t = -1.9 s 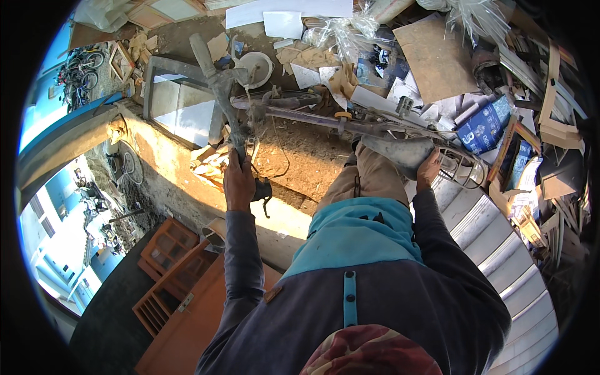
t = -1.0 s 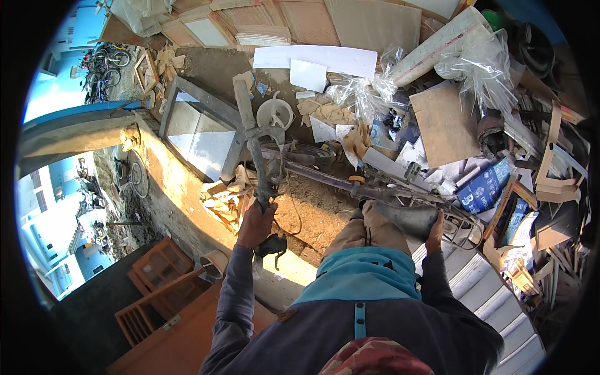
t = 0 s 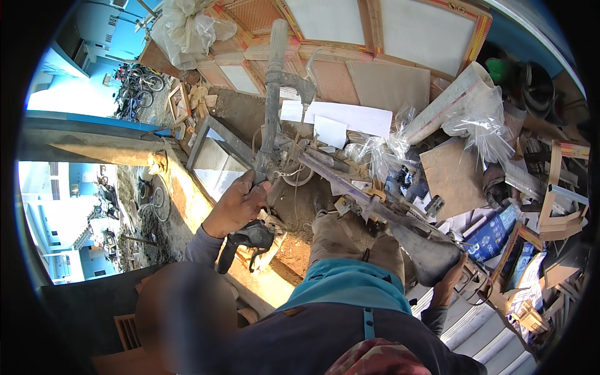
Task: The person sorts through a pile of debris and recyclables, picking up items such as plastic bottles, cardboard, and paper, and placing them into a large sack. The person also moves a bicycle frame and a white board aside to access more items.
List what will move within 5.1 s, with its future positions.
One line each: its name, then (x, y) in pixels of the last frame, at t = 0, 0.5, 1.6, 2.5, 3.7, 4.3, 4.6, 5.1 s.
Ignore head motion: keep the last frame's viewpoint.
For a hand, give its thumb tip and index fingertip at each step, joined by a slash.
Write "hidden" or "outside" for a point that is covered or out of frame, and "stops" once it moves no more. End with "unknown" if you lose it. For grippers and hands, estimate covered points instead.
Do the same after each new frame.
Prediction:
dusty purple bicycle: (352, 189) (300, 146) (250, 115) (244, 97) (260, 113) stops
long white board: (337, 115) (337, 115) (337, 115) (337, 115) (339, 120) (331, 157) (329, 166) (326, 165)
knotted clear plastic bundle: (384, 150) (384, 150) (384, 150) (384, 150) (384, 150) (384, 150) (376, 151) (384, 219)
left hand: (270, 186)/(261, 194) (209, 115)/(208, 122) (194, 86)/(191, 90) (251, 121)/(245, 125) (317, 169)/(318, 171) (334, 146)/(334, 147) (332, 149)/(332, 149) (327, 143)/(327, 145)
right hand: (467, 253)/(456, 249) (403, 199)/(405, 204) (272, 110)/(273, 113) (254, 86)/(253, 91) (363, 117)/(367, 106) (355, 156)/(361, 155) (385, 154)/(384, 147) (390, 204)/(394, 206)

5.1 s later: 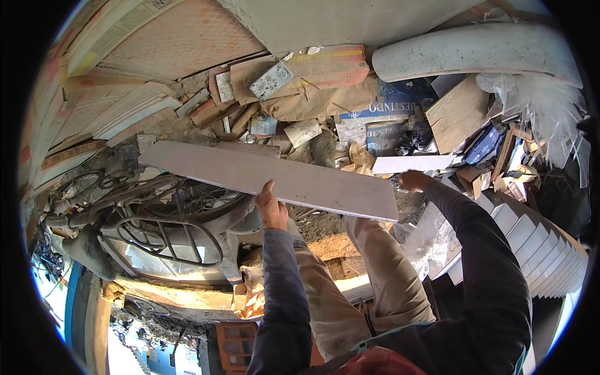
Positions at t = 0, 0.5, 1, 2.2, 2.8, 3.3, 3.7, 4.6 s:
long white board: (272, 178) (269, 177) (266, 176) (259, 171) (261, 172) (262, 170) (261, 171) (259, 166)
knotted clear plastic bundle: (427, 242) (388, 245) (367, 246) stops
small rectangular metal tray: (271, 81) (271, 81) (271, 81) (271, 81) (269, 90) (283, 112) (284, 112) (293, 109)
left hand: (271, 179)/(268, 175) (273, 181)/(269, 176) (274, 183)/(272, 178) (277, 178)/(273, 171) (277, 178)/(274, 172) (279, 178)/(273, 172) (278, 177)/(275, 170) (282, 173)/(282, 167)
right hand: (403, 190)/(403, 184) (339, 110)/(335, 103) (309, 88)/(313, 77) (310, 96)/(303, 88) (273, 87)/(274, 79) (295, 107)/(298, 102) (274, 92)/(271, 87) (300, 105)/(305, 100)

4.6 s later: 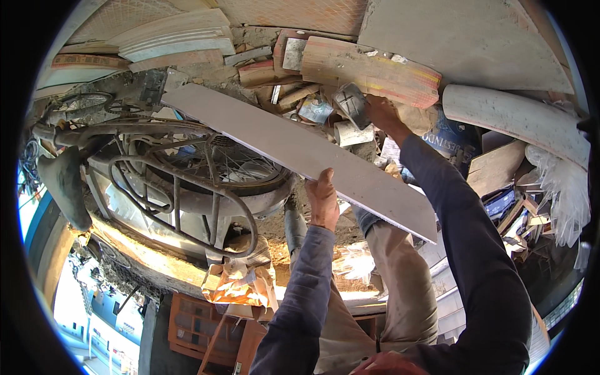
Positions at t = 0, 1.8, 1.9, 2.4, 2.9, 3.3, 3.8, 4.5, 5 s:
long white board: (307, 152) (430, 144) (453, 140) (555, 136) (546, 128) stops
small rectangular metal tray: (353, 106) (566, 258) (560, 263) (514, 294) (427, 324) (340, 346) (287, 348) stops
left hand: (332, 169)/(332, 162) (442, 242)/(443, 231) (475, 248)/(478, 235) (514, 337)/(515, 294) (238, 321)/(238, 314) (328, 315)/(326, 310) (368, 312)/(369, 309) (370, 323)/(370, 325) (359, 332)/(359, 327)
right hand: (365, 106)/(370, 103) (560, 278)/(555, 270) (560, 277)/(552, 272) (540, 295)/(540, 286) (439, 335)/(451, 314) (286, 359)/(284, 350) (291, 347)/(288, 344) (280, 342)/(276, 340) (289, 343)/(284, 341)

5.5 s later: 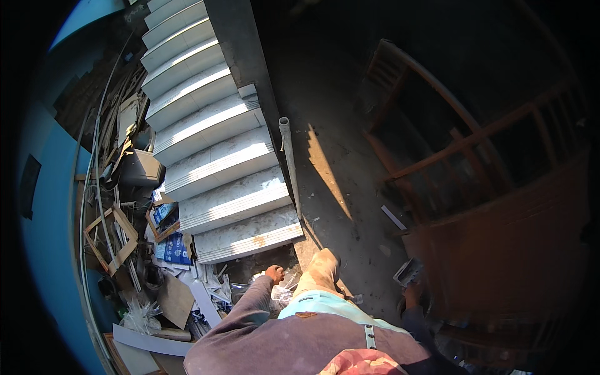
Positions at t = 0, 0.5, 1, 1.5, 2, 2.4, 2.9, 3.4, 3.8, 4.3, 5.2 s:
knotted clear plastic bundle: (284, 289) (284, 289) (284, 289) (284, 289) (284, 289) (284, 289) (284, 289) (284, 289) (284, 289) (284, 289) (278, 302)
small rectangular metal tray: (408, 273) (351, 177) (279, 124) (250, 100) (250, 99) (250, 99) (250, 99) (250, 99) (250, 99) (250, 99) hidden
left hand: (284, 268)/(285, 270) (285, 248)/(286, 251) (318, 261)/(320, 264) (362, 219)/(366, 221) (363, 230)/(364, 232) (400, 275)/(399, 273) (377, 296)/(376, 293) (355, 333)/(355, 328) (293, 360)/(293, 358) (279, 339)/(279, 336) (271, 320)/(280, 323)
right hand: (408, 280)/(411, 280) (358, 188)/(360, 187) (288, 131)/(288, 129) (259, 110)/(259, 109) (331, 178)/(330, 178) (319, 192)/(323, 191) (310, 236)/(313, 234) (261, 276)/(260, 275) (272, 273)/(274, 271) (246, 281)/(241, 273) (268, 305)/(271, 304)

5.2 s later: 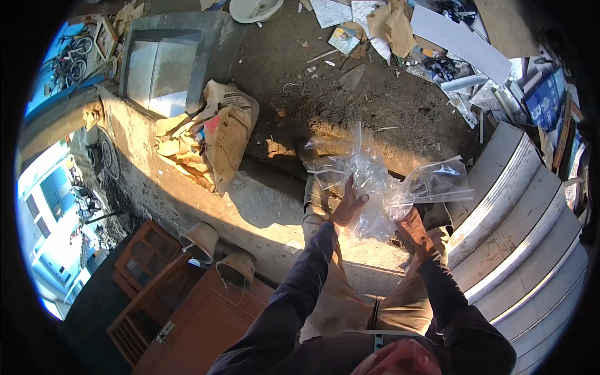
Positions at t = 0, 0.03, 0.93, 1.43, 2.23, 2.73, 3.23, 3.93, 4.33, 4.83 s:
knotted clear plastic bundle: (380, 190) (380, 190) (219, 152) (217, 144) (203, 146) stops
brown tile with cut corner: (509, 26) (509, 26) (509, 26) (509, 26) (509, 26) (509, 26) (499, 10) (515, 22) (516, 69) (555, 115)
left hand: (366, 194)/(347, 172) (367, 198)/(348, 172) (214, 152)/(221, 138) (214, 132)/(211, 125) (211, 140)/(210, 129) (416, 88)/(405, 86) outside outside (493, 64)/(471, 65) (529, 86)/(517, 85)
right hand: (392, 214)/(389, 210) (383, 221)/(381, 215) (216, 145)/(225, 140) (191, 178)/(202, 156) (443, 227)/(437, 231) (505, 185)/(497, 182) (494, 213)/(484, 214) (514, 193)/(506, 189) (552, 203)/(538, 199) (585, 191)/(573, 179)

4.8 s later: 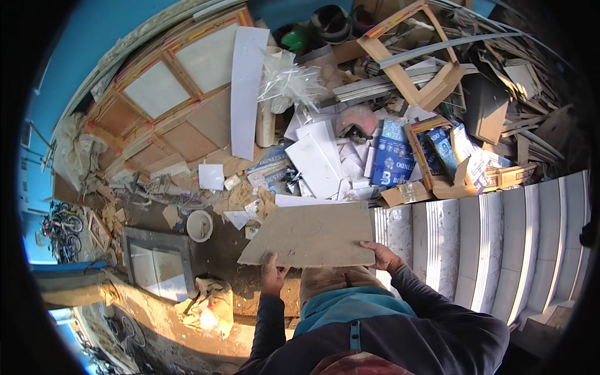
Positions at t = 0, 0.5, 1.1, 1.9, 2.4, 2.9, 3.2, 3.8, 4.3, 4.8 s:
brown tile with cut corner: (314, 235) (444, 151) (527, 135) hidden hidden hidden hidden hidden hidden hidden
large clear plastic bundle: (289, 82) (289, 82) (289, 82) (289, 82) (304, 100) (321, 194) (315, 207) (233, 246) (180, 318) (208, 308)
left hand: (274, 255)/(277, 253) (262, 244)/(270, 245) (274, 244)/(279, 244) (295, 141)/(279, 136) (309, 107)/(310, 100) (299, 239)/(301, 236) (292, 256)/(292, 253) (234, 327)/(237, 325) (204, 327)/(204, 328) (205, 322)/(201, 318)
right hand: (363, 242)/(355, 243) (469, 170)/(464, 166) (393, 236)/(389, 237) (376, 238)/(377, 233) (358, 286)/(354, 289) (354, 210)/(343, 211) (364, 210)/(357, 212) (242, 241)/(246, 232) (182, 310)/(175, 304) (207, 315)/(200, 313)

